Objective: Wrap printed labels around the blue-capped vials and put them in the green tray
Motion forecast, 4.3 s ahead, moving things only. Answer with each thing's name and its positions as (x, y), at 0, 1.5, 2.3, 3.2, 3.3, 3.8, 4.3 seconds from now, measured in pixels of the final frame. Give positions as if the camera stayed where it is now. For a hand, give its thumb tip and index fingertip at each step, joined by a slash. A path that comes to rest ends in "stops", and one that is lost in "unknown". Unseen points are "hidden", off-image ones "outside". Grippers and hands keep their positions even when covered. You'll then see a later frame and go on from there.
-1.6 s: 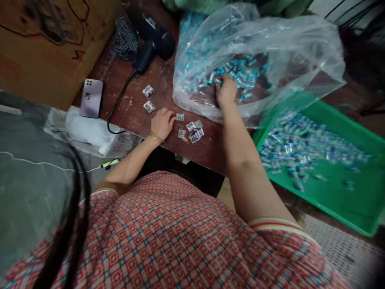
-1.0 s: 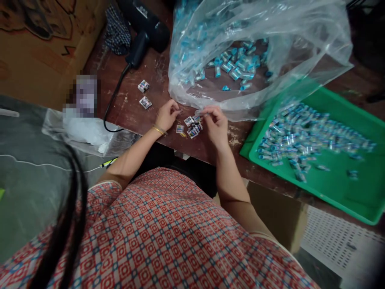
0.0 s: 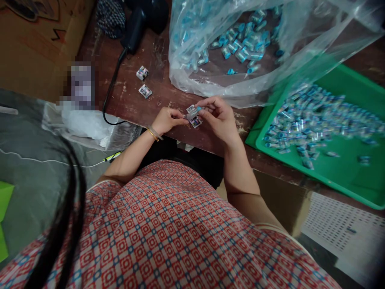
blue-capped vial: (194, 113) (300, 126) hidden hidden hidden hidden hidden
printed label sleeve: (189, 116) (299, 127) hidden hidden hidden hidden hidden
printed label sleeve: hidden (184, 118) (182, 106) (181, 105) (182, 104) (174, 103) (178, 108)
left hand: (191, 122)/(183, 124) (183, 118)/(182, 117) (182, 109)/(178, 112) (185, 107)/(181, 111) (184, 107)/(180, 113) (176, 100)/(174, 107) (177, 112)/(179, 108)
right hand: (197, 110)/(198, 106) (288, 117)/(289, 113) (188, 111)/(188, 115) (186, 99)/(185, 107) (186, 101)/(185, 107) (187, 107)/(186, 110) (225, 53)/(228, 48)

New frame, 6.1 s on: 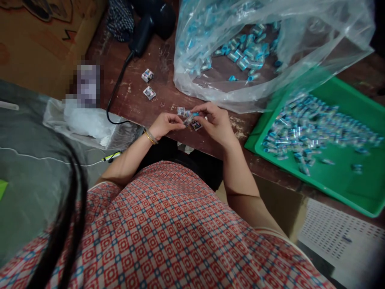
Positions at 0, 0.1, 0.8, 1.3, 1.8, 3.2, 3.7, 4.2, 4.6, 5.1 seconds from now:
blue-capped vial: (192, 117) (192, 119) (192, 124) (191, 126) hidden hidden hidden hidden hidden hidden
printed label sleeve: (181, 111) (181, 111) (181, 111) (181, 111) (181, 111) (180, 106) (180, 101) (181, 112) (176, 108) (184, 114)
left hand: (186, 126)/(181, 126) (188, 127)/(184, 126) (194, 121)/(194, 125) (193, 119)/(195, 125) (179, 117)/(180, 114) (185, 110)/(176, 114) (186, 104)/(178, 111) (181, 113)/(176, 110) (178, 108)/(174, 113) (185, 116)/(183, 117)
right hand: (193, 119)/(192, 114) (194, 119)/(195, 115) (187, 128)/(189, 125) (187, 131)/(189, 125) (312, 119)/(330, 113) (240, 55)/(240, 59) (184, 107)/(184, 108) (185, 111)/(186, 114) (198, 106)/(198, 102) (191, 112)/(195, 104)

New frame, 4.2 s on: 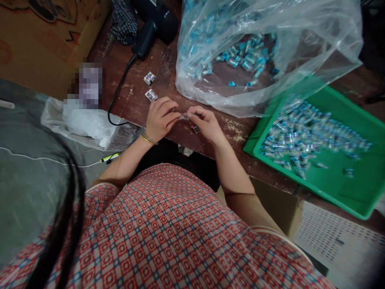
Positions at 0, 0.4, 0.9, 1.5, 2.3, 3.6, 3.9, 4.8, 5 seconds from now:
blue-capped vial: hidden (195, 112) (192, 114) (189, 123) hidden hidden hidden hidden hidden
printed label sleeve: (183, 116) (179, 111) (187, 117) (189, 124) hidden hidden hidden hidden hidden
printed label sleeve: (189, 116) (189, 116) (189, 116) (189, 116) (189, 116) (177, 108) (177, 109) (185, 117) (184, 118)
left hand: (183, 116)/(178, 113) (180, 111)/(176, 116) (187, 119)/(184, 120) (190, 123)/(191, 123) (185, 123)/(185, 120) (179, 109)/(175, 113) (180, 111)/(176, 115) (187, 119)/(183, 123) (186, 120)/(183, 125)
right hand: (187, 114)/(187, 117) (201, 110)/(200, 106) (193, 115)/(197, 108) (184, 129)/(187, 123) unknown

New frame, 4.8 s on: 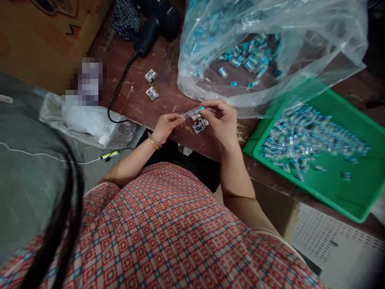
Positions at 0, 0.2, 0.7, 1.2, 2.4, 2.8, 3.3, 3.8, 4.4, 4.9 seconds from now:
blue-capped vial: (196, 111) (196, 114) (201, 115) (199, 119) (195, 125) (201, 123) hidden hidden hidden hidden
printed label sleeve: (186, 116) (184, 117) (189, 120) (193, 122) (194, 125) (200, 125) hidden hidden hidden hidden
left hand: (188, 118)/(184, 122) (187, 119)/(183, 124) (191, 122)/(186, 125) (193, 122)/(187, 126) (197, 126)/(198, 121) (198, 125)/(199, 121) (190, 126)/(190, 123) (189, 126)/(190, 123) (190, 126)/(193, 123) (199, 122)/(196, 123)
right hand: (199, 111)/(200, 105) (199, 116)/(198, 110) (205, 117)/(205, 110) (203, 120)/(204, 114) (192, 128)/(192, 127) (209, 126)/(208, 124) (228, 125)/(229, 122) (197, 115)/(197, 113) (201, 124)/(202, 125) (202, 118)/(201, 121)

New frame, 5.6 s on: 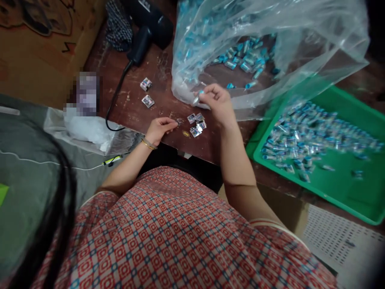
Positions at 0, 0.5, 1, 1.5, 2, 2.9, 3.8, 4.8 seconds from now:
blue-capped vial: (199, 97) (195, 119) (194, 124) (202, 122) (195, 129) (187, 137) (193, 137) hidden
printed label sleeve: (180, 121) (184, 127) (187, 131) (187, 131) (186, 135) (184, 137) (191, 137) hidden
left hand: (180, 124)/(175, 126) (186, 130)/(180, 130) (189, 131)/(181, 133) (188, 132)/(181, 134) (187, 139)/(181, 136) (188, 130)/(187, 137) (193, 134)/(195, 131) (188, 127)/(183, 124)
right hand: (199, 90)/(203, 91) (197, 113)/(200, 115) (196, 120)/(199, 120) (203, 118)/(206, 121) (199, 125)/(201, 126) (188, 136)/(189, 137) (195, 136)/(196, 135) (187, 122)/(189, 126)

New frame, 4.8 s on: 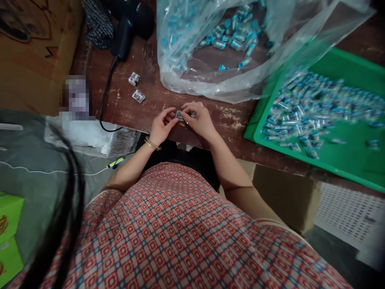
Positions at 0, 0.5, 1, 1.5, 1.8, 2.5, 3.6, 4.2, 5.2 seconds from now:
blue-capped vial: hidden hidden hidden hidden hidden (187, 114) (189, 143) (180, 144) hidden
printed label sleeve: (179, 115) (174, 110) (171, 113) (175, 109) (178, 107) (168, 114) (185, 146) (179, 145) hidden
left hand: (181, 117)/(176, 115) (177, 108)/(173, 116) (177, 113)/(171, 109) (181, 106)/(177, 110) (180, 108)/(176, 113) (171, 119)/(168, 121) (188, 150)/(180, 146) (181, 144)/(185, 143) (175, 122)/(175, 118)
right hand: (179, 112)/(182, 117) (177, 109)/(179, 114) (184, 101)/(183, 107) (178, 102)/(176, 107) (222, 47)/(218, 49) (187, 108)/(185, 105) (189, 144)/(195, 140) (181, 146)/(181, 146) (278, 109)/(279, 103)

